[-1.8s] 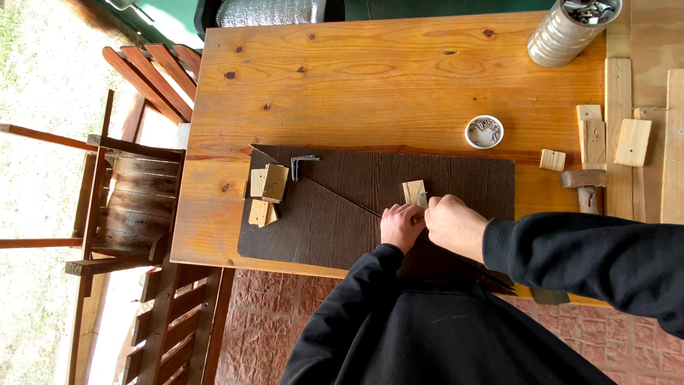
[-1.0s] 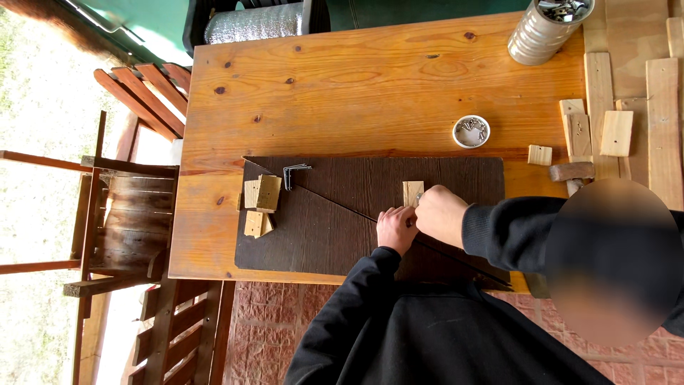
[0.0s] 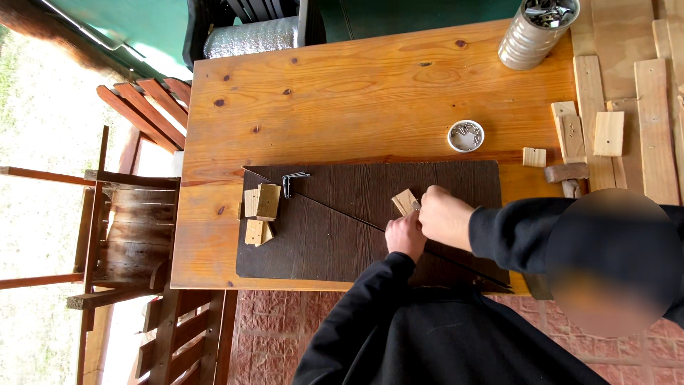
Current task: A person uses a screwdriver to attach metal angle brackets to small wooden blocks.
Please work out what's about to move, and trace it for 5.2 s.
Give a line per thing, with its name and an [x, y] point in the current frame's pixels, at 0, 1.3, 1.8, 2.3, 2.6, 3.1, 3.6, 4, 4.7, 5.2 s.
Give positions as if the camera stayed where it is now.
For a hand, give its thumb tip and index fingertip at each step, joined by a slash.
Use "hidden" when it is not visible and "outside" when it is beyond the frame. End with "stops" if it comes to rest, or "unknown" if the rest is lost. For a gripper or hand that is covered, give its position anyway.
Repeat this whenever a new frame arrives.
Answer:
screwdriver with green and black handle: hidden [439, 215] [440, 213] [442, 215] [441, 215] [445, 214] [480, 214] [465, 218] [455, 190] [423, 197]
wooden block with metal angle bracket: [407, 205] [413, 214] [413, 213] [413, 213] [414, 215] [413, 215] [414, 216] stops
small drilled wooden block: [255, 232] [255, 232] [255, 232] [255, 232] [255, 232] [255, 232] [255, 232] [251, 234] [368, 205] [394, 205]
left hand: [421, 224]/[417, 228] [436, 221]/[435, 217] [436, 219]/[436, 215] [437, 219]/[436, 214] [436, 221]/[435, 215] [436, 220]/[433, 214] [320, 220]/[323, 216] [263, 239]/[242, 231] [364, 210]/[356, 195] [387, 205]/[386, 193]
right hand: [439, 219]/[447, 221] [459, 217]/[464, 223] [459, 213]/[459, 216] [464, 219]/[472, 223] [456, 222]/[464, 224] [455, 214]/[461, 218] [490, 230]/[487, 223] [475, 233]/[468, 230] [447, 220]/[458, 215] [428, 232]/[441, 221]

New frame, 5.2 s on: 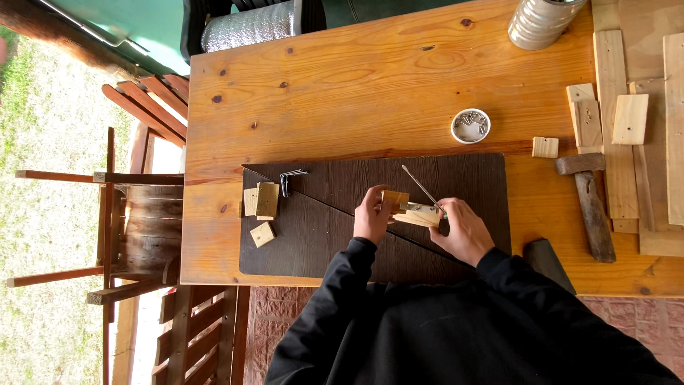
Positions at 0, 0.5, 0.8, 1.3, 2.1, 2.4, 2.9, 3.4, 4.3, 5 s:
screwdriver with green and black handle: [425, 192] [430, 204] [437, 206] [436, 209] [449, 206] [473, 185] [465, 190] [440, 203] [442, 221] [461, 208]
wooden block with metal angle bracket: [420, 215] [431, 224] [435, 225] [434, 230] [439, 231] [441, 241] [423, 265] [426, 272] [424, 256] [428, 251]
small drilled wooden block: [394, 201] [408, 207] [411, 209] [411, 210] [414, 213] [419, 219] [436, 229] [444, 244] [408, 223] [413, 230]
left hand: [388, 201]/[387, 188] [394, 206]/[398, 193] [399, 210]/[402, 196] [411, 218]/[403, 196] [414, 222]/[407, 201] [415, 224]/[412, 202] [431, 240]/[429, 221] [438, 248]/[430, 234] [409, 228]/[405, 231] [413, 231]/[412, 225]
right hand: [431, 229]/[443, 217] [437, 237]/[451, 228] [442, 239]/[456, 229] [442, 247]/[455, 235] [442, 246]/[461, 233] [452, 228]/[469, 221] [450, 227]/[465, 222] [448, 232]/[455, 227] [438, 266]/[445, 250] [439, 251]/[460, 240]

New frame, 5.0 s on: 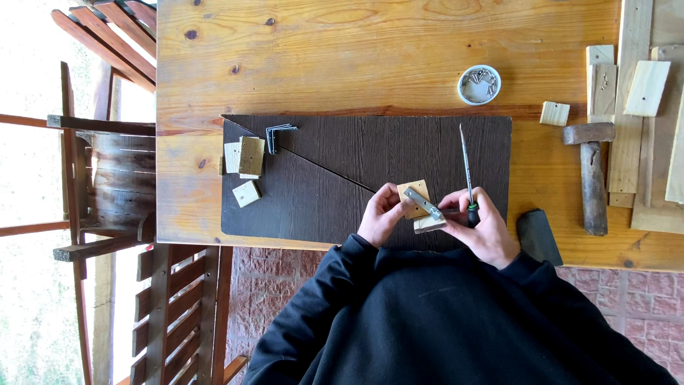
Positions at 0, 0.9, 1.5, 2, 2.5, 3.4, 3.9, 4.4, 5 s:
screwdriver with green and black handle: [468, 178] [453, 194] [457, 186] [456, 189] [456, 185] [468, 162] [476, 161] [471, 159] [471, 157]
wooden block with metal angle bracket: [430, 221] [426, 235] [427, 236] [426, 237] [422, 230] [446, 225] [457, 227] [449, 226] [451, 222]
small drilled wooden block: [414, 198] [411, 201] [411, 202] [409, 203] [406, 201] [431, 195] [442, 196] [436, 195] [435, 193]
left hand: [414, 199]/[412, 192] [415, 196]/[414, 181] [420, 200]/[415, 184] [421, 200]/[414, 185] [417, 198]/[409, 182] [442, 193]/[436, 175] [451, 196]/[447, 178] [448, 196]/[442, 181] [447, 194]/[439, 178]
right hand: [441, 222]/[464, 211] [436, 226]/[455, 226] [434, 231]/[455, 226] [434, 230]/[456, 226] [437, 229]/[457, 222] [448, 201]/[468, 199] [454, 207]/[475, 200] [449, 204]/[470, 197] [451, 199]/[470, 196]

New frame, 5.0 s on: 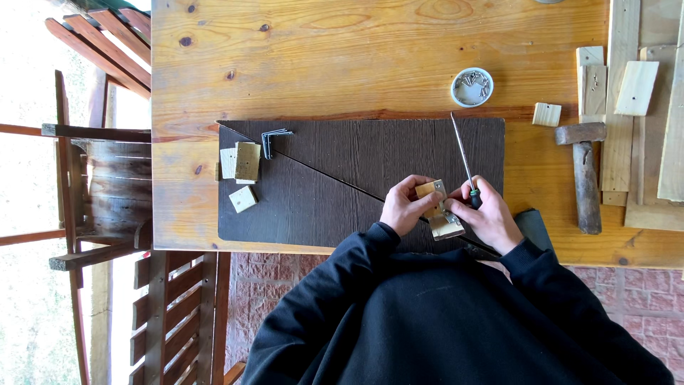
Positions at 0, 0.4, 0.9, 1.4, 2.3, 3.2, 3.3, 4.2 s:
screwdriver with green and black handle: [465, 160] [465, 160] [483, 158] [500, 217] [596, 183] [543, 146] [556, 150] [538, 164]
wooden block with metal angle bracket: [447, 226] [446, 224] [444, 222] [442, 226] [557, 212] [524, 197] stops
small drilled wooden block: [431, 197] [430, 197] [422, 203] [416, 223] [520, 208] [493, 192] [494, 192] [495, 185]
left hand: [442, 198]/[434, 182] [442, 198]/[434, 184] [429, 195]/[421, 187] [416, 212]/[406, 208] [515, 199]/[501, 195] [489, 189]/[476, 186] [487, 189]/[476, 186] [495, 200]/[500, 195]
right hand: [446, 203]/[465, 200] [446, 203]/[464, 200] [462, 193]/[475, 197] [442, 242]/[464, 238] [562, 226]/[577, 206] [534, 187]/[543, 180] [538, 194]/[546, 184] [528, 210]/[547, 192]

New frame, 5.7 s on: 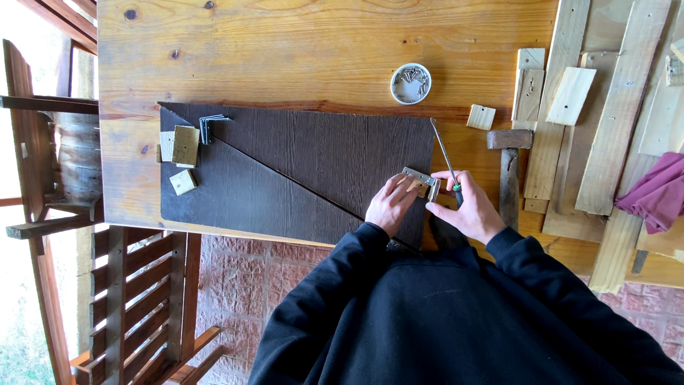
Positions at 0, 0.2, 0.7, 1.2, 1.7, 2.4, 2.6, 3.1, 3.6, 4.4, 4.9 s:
screwdriver with green and black handle: [448, 163] [448, 163] [450, 161] [449, 161] [450, 161] [453, 120] [426, 85] [401, 78] [392, 88] [449, 78] [423, 66]
right hand: [430, 206]/[449, 190] [430, 205]/[449, 189] [430, 203]/[450, 188] [428, 204]/[449, 188] [430, 204]/[449, 188] [454, 138]/[468, 145] [427, 109]/[433, 104] [422, 95]/[425, 90] [421, 96]/[418, 91] [439, 110]/[443, 109] [430, 102]/[438, 100]

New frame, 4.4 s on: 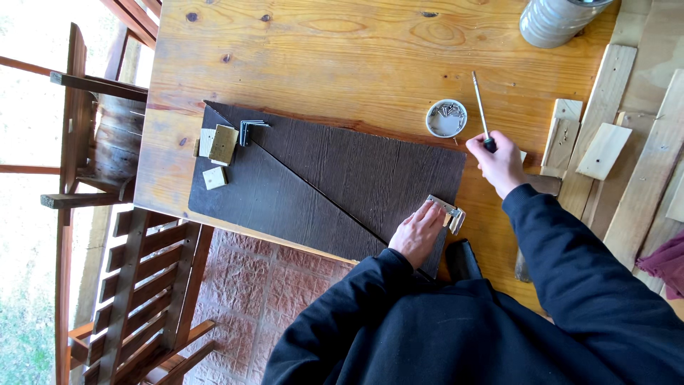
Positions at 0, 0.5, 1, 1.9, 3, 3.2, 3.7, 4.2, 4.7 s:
screwdriver with green and black handle: [483, 115] [459, 100] [447, 158] [432, 168] [468, 182] [472, 182] [478, 210] [463, 208] [460, 211]
small metal screw: [455, 140] [456, 138] [445, 201] hidden hidden hidden hidden hidden hidden
left hand: [435, 230]/[445, 210] [436, 230]/[444, 211] [435, 216]/[438, 209] [436, 207]/[435, 208] [442, 207]/[441, 206] stops
right hand: [469, 144]/[473, 143] [460, 135]/[468, 134] [448, 201]/[461, 187] [439, 211]/[448, 198] [453, 225]/[473, 218] [460, 220]/[480, 216] [498, 211]/[499, 211] [478, 206]/[479, 206] [470, 208]/[484, 213]

